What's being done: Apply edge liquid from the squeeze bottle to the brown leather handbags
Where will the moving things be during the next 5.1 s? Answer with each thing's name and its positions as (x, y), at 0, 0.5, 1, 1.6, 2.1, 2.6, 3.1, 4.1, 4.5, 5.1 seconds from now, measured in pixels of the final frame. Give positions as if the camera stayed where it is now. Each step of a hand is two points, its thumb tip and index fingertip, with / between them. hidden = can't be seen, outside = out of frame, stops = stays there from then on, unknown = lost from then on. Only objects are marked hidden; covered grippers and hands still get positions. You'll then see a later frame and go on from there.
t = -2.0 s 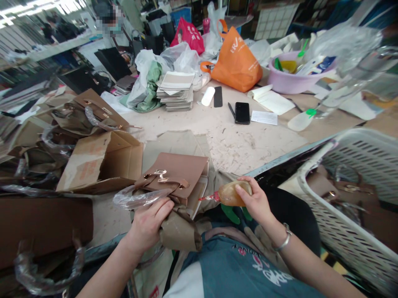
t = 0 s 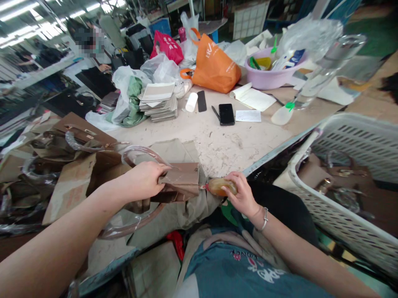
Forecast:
brown leather handbag: (169, 184) (168, 168) (170, 154) (174, 150) (174, 151) (176, 151) (176, 156) stops
squeeze bottle of amber liquid with red nozzle: (220, 187) (220, 169) (219, 160) (218, 155) (218, 154) (219, 152) (220, 152) (219, 150) stops
left hand: (161, 181)/(173, 175) (166, 158)/(169, 161) (167, 142)/(170, 146) (172, 136)/(174, 138) (168, 139)/(173, 134) (166, 144)/(171, 139) (163, 150)/(169, 141) (168, 148)/(174, 140) stops
right hand: (225, 187)/(225, 180) (224, 169)/(225, 162) (221, 159)/(222, 153) (222, 154)/(224, 149) (221, 154)/(222, 149) (223, 151)/(225, 146) (223, 150)/(225, 145) stops

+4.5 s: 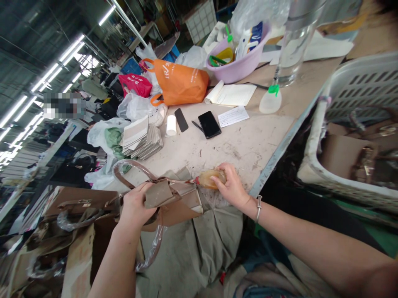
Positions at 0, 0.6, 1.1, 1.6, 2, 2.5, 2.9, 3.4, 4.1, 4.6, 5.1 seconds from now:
left hand: (154, 198)/(156, 185) (155, 196)/(157, 183) (155, 195)/(158, 182) (155, 196)/(159, 183) (156, 196)/(159, 183) (157, 194)/(159, 179) (158, 197)/(160, 182) (160, 194)/(163, 180) (156, 197)/(162, 181) (158, 190)/(164, 175) (158, 189)/(164, 174)

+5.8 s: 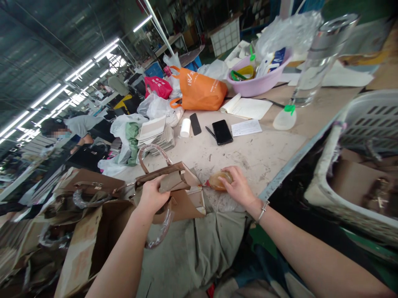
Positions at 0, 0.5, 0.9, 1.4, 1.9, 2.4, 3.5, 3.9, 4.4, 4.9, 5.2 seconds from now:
squeeze bottle of amber liquid with red nozzle: (219, 181) (221, 177) (222, 180) (220, 174) (221, 175) (220, 168) (219, 169) (217, 168) (216, 166) (216, 161) (216, 164)
right hand: (221, 177)/(222, 172) (224, 173)/(226, 169) (223, 175)/(225, 170) (224, 170)/(226, 165) (224, 172)/(226, 166) (221, 162)/(222, 156) (220, 163)/(222, 157) (220, 163)/(221, 157) (219, 161)/(220, 155) (221, 156)/(223, 150) (218, 160)/(220, 154)

